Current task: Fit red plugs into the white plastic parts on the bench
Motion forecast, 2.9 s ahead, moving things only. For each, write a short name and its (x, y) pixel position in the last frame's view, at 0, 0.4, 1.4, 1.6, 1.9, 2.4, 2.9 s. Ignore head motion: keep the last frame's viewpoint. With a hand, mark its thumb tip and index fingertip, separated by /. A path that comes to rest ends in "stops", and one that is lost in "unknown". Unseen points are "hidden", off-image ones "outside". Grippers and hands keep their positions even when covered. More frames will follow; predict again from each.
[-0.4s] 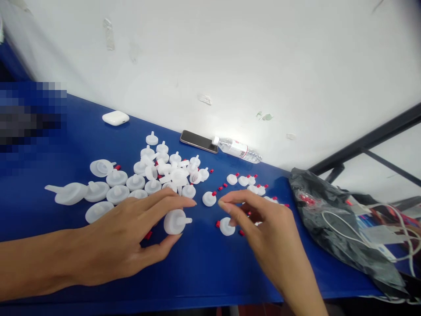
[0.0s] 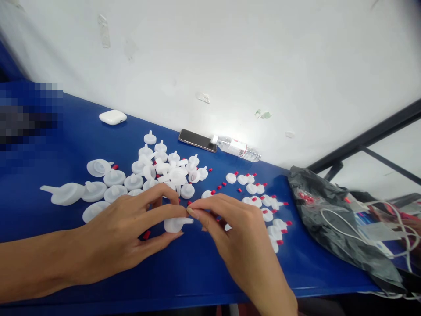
left hand: (172, 221)/(190, 216) (170, 214)/(179, 211) (169, 221)/(189, 201) (168, 224)/(189, 210) (168, 228)/(185, 214) (169, 232)/(183, 215) (170, 220)/(187, 217)
right hand: (193, 210)/(185, 215) (192, 213)/(185, 219) (174, 216)/(186, 214) (171, 214)/(186, 206) (168, 215)/(178, 218) (162, 222)/(177, 220) (149, 248)/(172, 208)

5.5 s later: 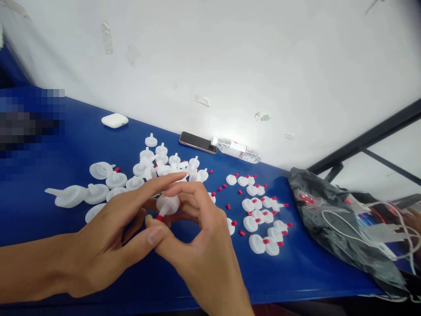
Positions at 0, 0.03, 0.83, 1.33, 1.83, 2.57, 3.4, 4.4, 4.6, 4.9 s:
white plastic spout cap: (168, 204) (165, 204) (160, 210) (163, 210) (255, 195) (238, 199) stops
small red plug: (160, 218) (156, 220) (155, 223) (155, 225) hidden hidden hidden hidden hidden hidden
white plastic spout cap: hidden hidden hidden hidden (170, 190) (170, 190) (166, 196) (175, 212) (173, 214) (174, 218)
left hand: (164, 219)/(184, 178) (164, 219)/(184, 178) (157, 203)/(181, 212) (149, 210)/(183, 190) (154, 229)/(183, 238) (155, 230)/(182, 240) (162, 202)/(181, 199) (166, 210)/(185, 204) (168, 217)/(181, 208) (160, 206)/(171, 215)
right hand: (147, 227)/(163, 200) (144, 232)/(160, 201) (133, 236)/(149, 211) (145, 234)/(148, 227) (258, 180)/(255, 188) (245, 194)/(239, 195) (234, 204)/(227, 207) (188, 209)/(187, 208) (183, 214)/(186, 184) (149, 236)/(170, 190)

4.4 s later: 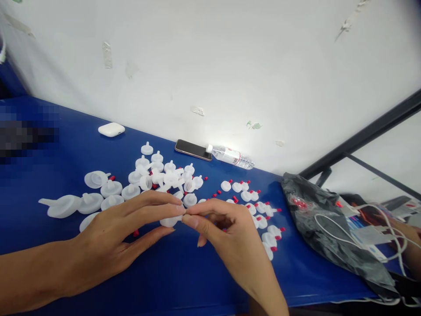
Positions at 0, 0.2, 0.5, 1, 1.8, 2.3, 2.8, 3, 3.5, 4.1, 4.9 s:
white plastic spout cap: (169, 219) (168, 221) (167, 225) (203, 203) (220, 210) stops
white plastic spout cap: hidden hidden hidden hidden (176, 199) (176, 194) (175, 203) (175, 201) (166, 210) (168, 232) (163, 230)
small red plug: (236, 239) (236, 239) (236, 239) (236, 239) (236, 239) (235, 237) hidden hidden hidden (181, 233) (180, 232)
left hand: (161, 218)/(179, 211) (162, 225)/(175, 215) (155, 214)/(166, 223) (153, 218)/(182, 206) (155, 211)/(178, 207) (156, 211)/(182, 203) (159, 215)/(183, 210) (158, 209)/(184, 204) (166, 209)/(177, 210) (170, 237)/(176, 228) (164, 237)/(173, 227)
right hand: (181, 216)/(182, 216) (176, 222)/(180, 192) (144, 243)/(164, 198) (202, 200)/(204, 204) (242, 220)/(239, 224) (241, 235)/(235, 240) (234, 219)/(230, 228) (231, 218)/(228, 227) (226, 217)/(218, 211) (170, 236)/(171, 236) (170, 230)/(172, 233)

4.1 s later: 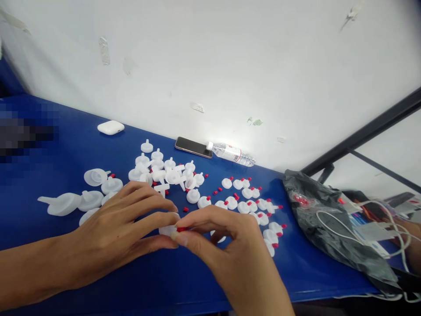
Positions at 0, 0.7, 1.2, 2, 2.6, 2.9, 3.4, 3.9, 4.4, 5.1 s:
white plastic spout cap: (168, 229) (164, 228) (171, 224) (184, 216) (240, 220) (231, 219) stops
small red plug: (180, 230) (180, 230) (171, 250) (184, 223) (223, 217) (237, 215) stops
white plastic spout cap: (193, 196) (193, 196) (193, 196) (193, 196) (193, 196) (193, 196) (193, 196) (193, 198) (197, 199) (179, 243)
right hand: (170, 234)/(170, 234) (170, 227)/(172, 231) (136, 306)/(158, 200) (159, 239)/(176, 209) (242, 202)/(240, 213) (242, 213)/(234, 215) (208, 199)/(205, 194) (202, 201)/(195, 198) (205, 196)/(197, 191) (178, 252)/(176, 236)

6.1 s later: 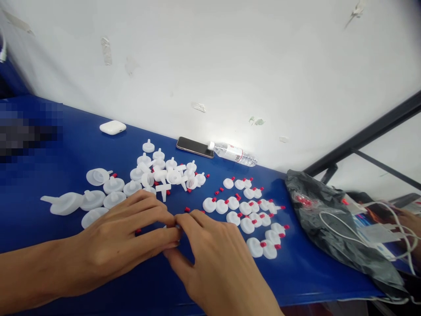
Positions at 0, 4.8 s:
left hand: (157, 225)/(178, 238) (172, 233)/(186, 235)
right hand: (172, 243)/(172, 239) (287, 213)/(278, 203)

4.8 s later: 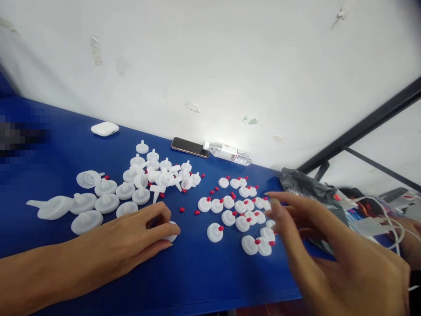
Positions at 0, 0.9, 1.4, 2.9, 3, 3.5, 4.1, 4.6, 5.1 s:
white plastic spout cap: (171, 232) (193, 235) (224, 228) hidden hidden hidden hidden hidden hidden
white plastic spout cap: (186, 183) (186, 183) (186, 183) (188, 184) (187, 184) (188, 196) (184, 195) (176, 206) (176, 209)
left hand: (166, 234)/(180, 235) (142, 228)/(168, 230) (149, 227)/(166, 241) (162, 231)/(176, 239) (162, 231)/(176, 239) (163, 231)/(176, 239) (160, 230)/(173, 235) (157, 227)/(170, 230) (156, 223)/(169, 229)
right hand: (277, 209)/(269, 200) (198, 234)/(179, 234) (217, 221)/(202, 214) (184, 198)/(187, 179) (184, 198)/(186, 180) (190, 199)/(182, 189) (179, 202)/(176, 177) (171, 206)/(166, 204) (175, 204)/(170, 213)

